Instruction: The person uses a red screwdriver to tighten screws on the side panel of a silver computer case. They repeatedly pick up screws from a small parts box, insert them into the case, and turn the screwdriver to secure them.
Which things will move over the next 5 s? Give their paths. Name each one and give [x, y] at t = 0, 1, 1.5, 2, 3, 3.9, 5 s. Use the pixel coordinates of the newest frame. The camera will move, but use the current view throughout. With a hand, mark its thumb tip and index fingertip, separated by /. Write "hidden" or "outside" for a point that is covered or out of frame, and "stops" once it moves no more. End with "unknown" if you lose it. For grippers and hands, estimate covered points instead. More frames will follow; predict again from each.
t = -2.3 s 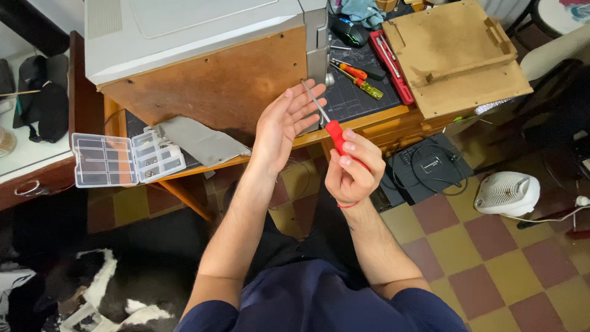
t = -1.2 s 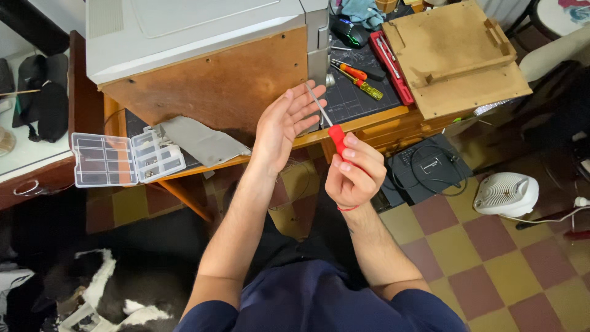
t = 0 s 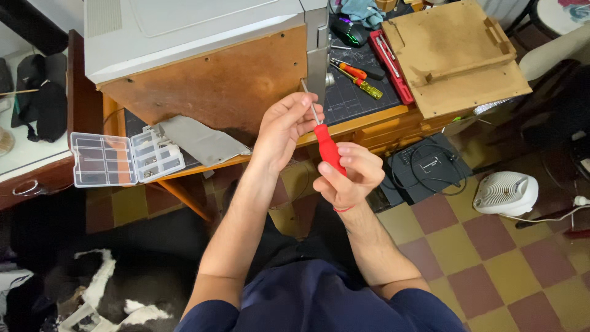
left hand: [306, 98]/[315, 96] [305, 95]/[319, 102] [314, 103]/[323, 99] [318, 108]/[327, 96] [317, 104]/[321, 97] [313, 102]/[324, 103] [310, 99]/[323, 99]
right hand: [315, 184]/[321, 168] [316, 160]/[336, 162] [323, 164]/[337, 165] [321, 165]/[336, 162] [325, 169]/[330, 162] [322, 158]/[340, 156] [322, 167]/[327, 167]

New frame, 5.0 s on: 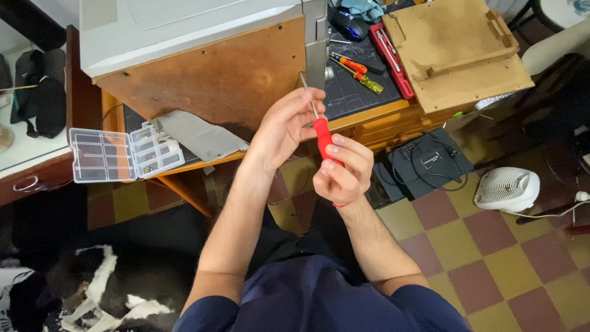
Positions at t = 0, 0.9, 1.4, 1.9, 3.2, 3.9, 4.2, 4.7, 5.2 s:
red-handled screwdriver: [321, 126] [323, 127] [323, 125] [323, 126] [342, 136] [248, 153] [226, 154] [214, 146] [198, 149]
left hand: [309, 95]/[322, 94] [313, 101]/[322, 88] [314, 100]/[323, 90] [313, 99]/[323, 92] [298, 93]/[304, 71] [208, 133]/[219, 127] [167, 133]/[167, 127] [162, 120]/[152, 109] [162, 121]/[151, 109]
right hand: [321, 163]/[326, 163] [319, 164]/[337, 152] [320, 161]/[337, 148] [320, 164]/[330, 152] [351, 174]/[372, 164] [258, 177]/[285, 168] [232, 187]/[249, 187] [219, 180]/[238, 181] [203, 183]/[215, 192]

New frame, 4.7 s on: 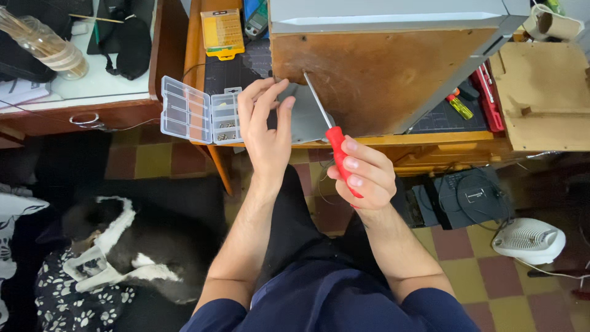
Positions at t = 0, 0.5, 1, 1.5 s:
red-handled screwdriver: [335, 136] [331, 136] [313, 131] [309, 131]
right hand: [328, 171]/[352, 177] [321, 170]/[342, 184] [293, 157]/[307, 166] [288, 168]/[283, 189]

